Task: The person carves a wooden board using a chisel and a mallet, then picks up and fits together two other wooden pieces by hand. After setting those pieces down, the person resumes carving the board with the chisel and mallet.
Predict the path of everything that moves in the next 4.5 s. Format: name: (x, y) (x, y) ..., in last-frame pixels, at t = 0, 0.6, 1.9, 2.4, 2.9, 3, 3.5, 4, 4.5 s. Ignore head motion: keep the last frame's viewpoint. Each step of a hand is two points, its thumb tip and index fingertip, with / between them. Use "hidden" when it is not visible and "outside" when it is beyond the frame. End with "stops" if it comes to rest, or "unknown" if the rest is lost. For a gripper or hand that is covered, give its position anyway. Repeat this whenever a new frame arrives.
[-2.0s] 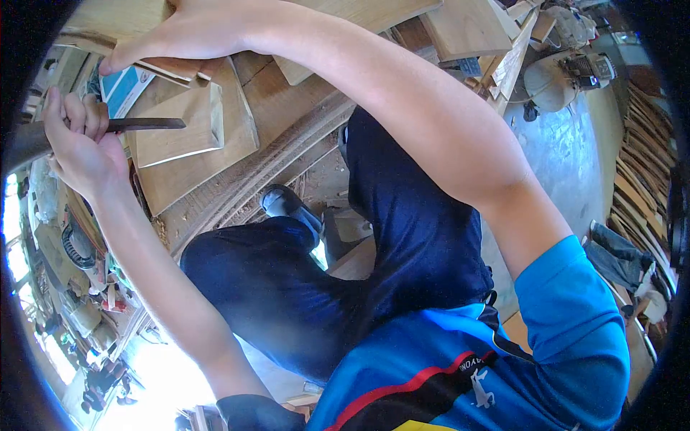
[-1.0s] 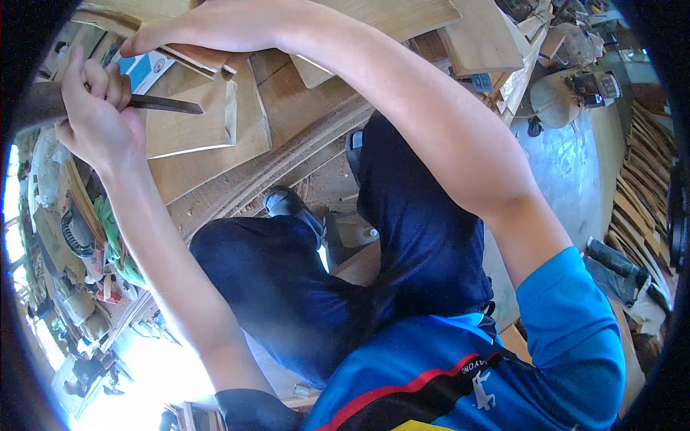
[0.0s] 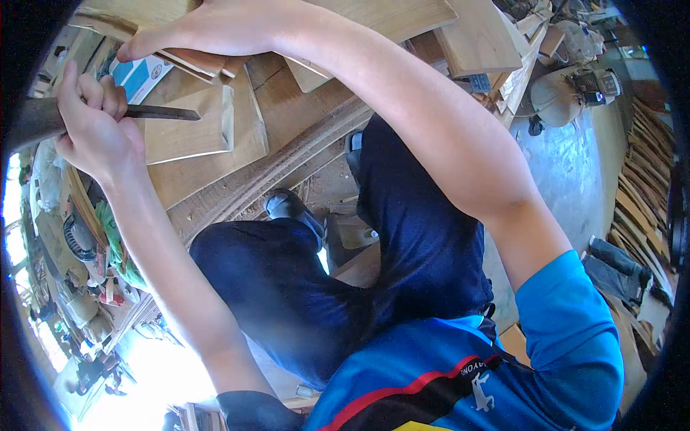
chisel with dark wooden handle: (123, 111) (123, 111) (127, 108) (68, 105) (151, 136) (149, 137) (145, 128) stops
flat wooden piece serving as mallet: (160, 13) (159, 13) (165, 5) (194, 60) (219, 58) stops
left hand: (76, 65)/(81, 115) (75, 65)/(81, 117) (79, 60)/(85, 113) (87, 51)/(94, 94) (87, 42)/(103, 76) (82, 41)/(97, 76) (80, 51)/(93, 91) (79, 53)/(94, 96) (74, 54)/(91, 99)
right hand: (130, 43)/(149, 17) (139, 44)/(163, 21) (144, 42)/(169, 19) (131, 42)/(167, 23) (132, 45)/(175, 43) (134, 50)/(176, 48) (134, 46)/(183, 40) (131, 46)/(183, 35) (131, 47)/(188, 32)

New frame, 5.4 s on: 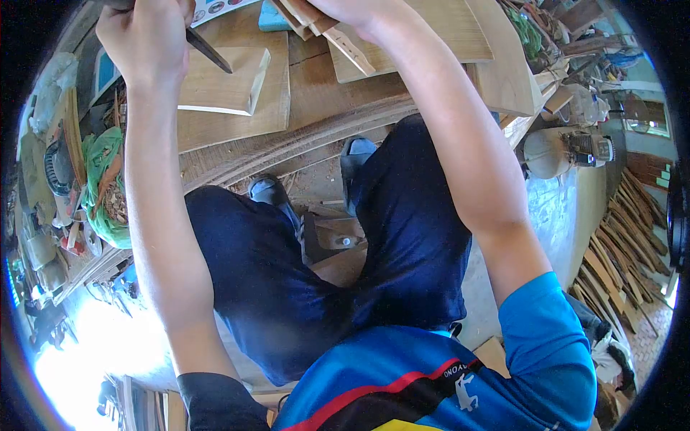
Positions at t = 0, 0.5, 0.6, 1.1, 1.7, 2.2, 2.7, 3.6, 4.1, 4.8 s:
chisel with dark wooden handle: (197, 41) (198, 44) (200, 48) (200, 65) (199, 60) (199, 57) outside outside outside outside
flat wooden piece serving as mallet: (301, 15) (301, 18) (304, 22) (314, 27) (309, 28) (307, 25) outside hidden hidden hidden

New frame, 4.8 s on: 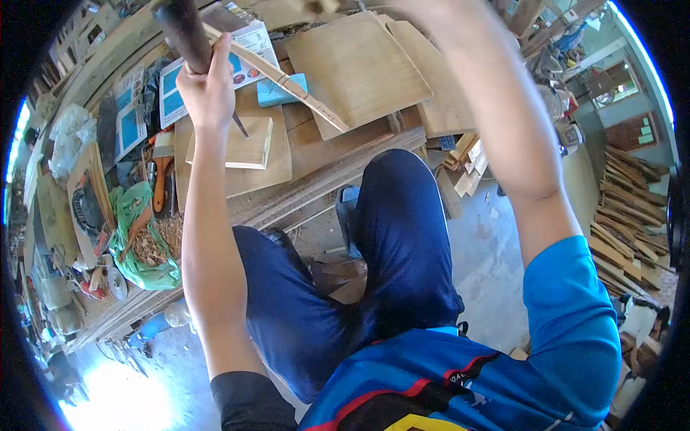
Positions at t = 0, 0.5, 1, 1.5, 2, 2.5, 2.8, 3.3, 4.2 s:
chisel with dark wooden handle: (196, 59) (141, 102) (173, 92) (183, 91) (191, 92) (194, 90) (191, 88) (192, 90) (214, 98)
flat wooden piece serving as mallet: (323, 5) (289, 21) (296, 34) (297, 35) (304, 37) (309, 38) (306, 36) (301, 36) (290, 38)
left hand: (226, 38)/(223, 62) (155, 66)/(155, 96) (181, 56)/(182, 97) (193, 59)/(192, 96) (201, 57)/(195, 96) (198, 57)/(200, 95) (196, 57)/(197, 98) (198, 57)/(195, 94) (198, 46)/(193, 80)
right hand: outside/(248, 4) (275, 48)/(285, 59) (284, 46)/(288, 39) (288, 45)/(290, 37) (302, 51)/(298, 41) (314, 48)/(299, 41) (307, 51)/(299, 39) (302, 50)/(298, 37) (287, 50)/(283, 46)

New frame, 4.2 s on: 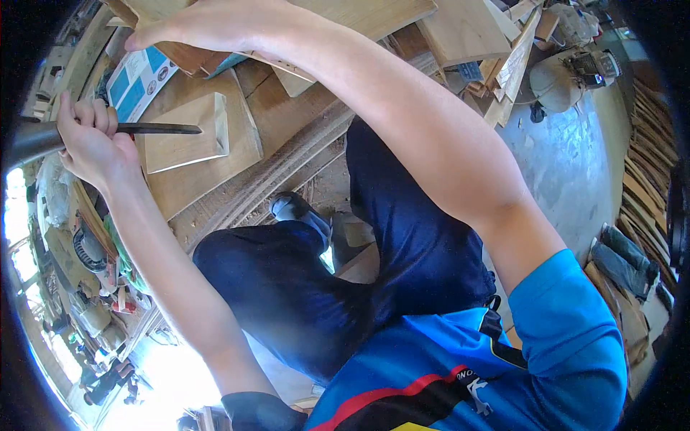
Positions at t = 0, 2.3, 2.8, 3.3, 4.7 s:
chisel with dark wooden handle: (113, 128) hidden hidden hidden (106, 141)
flat wooden piece serving as mallet: (151, 11) hidden hidden hidden (210, 68)

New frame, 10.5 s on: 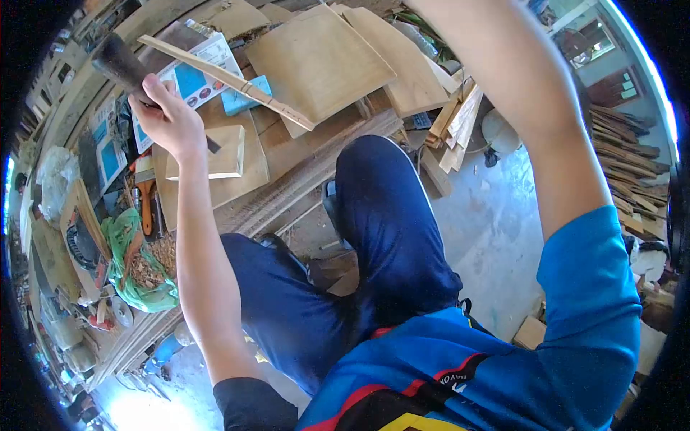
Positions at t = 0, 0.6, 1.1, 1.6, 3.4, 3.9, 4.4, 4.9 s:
chisel with dark wooden handle: (143, 86) (118, 150) (159, 108) (166, 100) hidden hidden (152, 82) (111, 154)
flat wooden piece serving as mallet: hidden (241, 39) (240, 57) (239, 60) hidden hidden (125, 22) (247, 43)
left hand: (143, 79)/(157, 86) (79, 150)/(101, 135) (120, 98)/(151, 87) (126, 88)/(161, 81) unknown
right hand: (157, 3)/outside (230, 65)/(238, 67) (234, 71)/(240, 68) (236, 76)/(244, 68) unknown

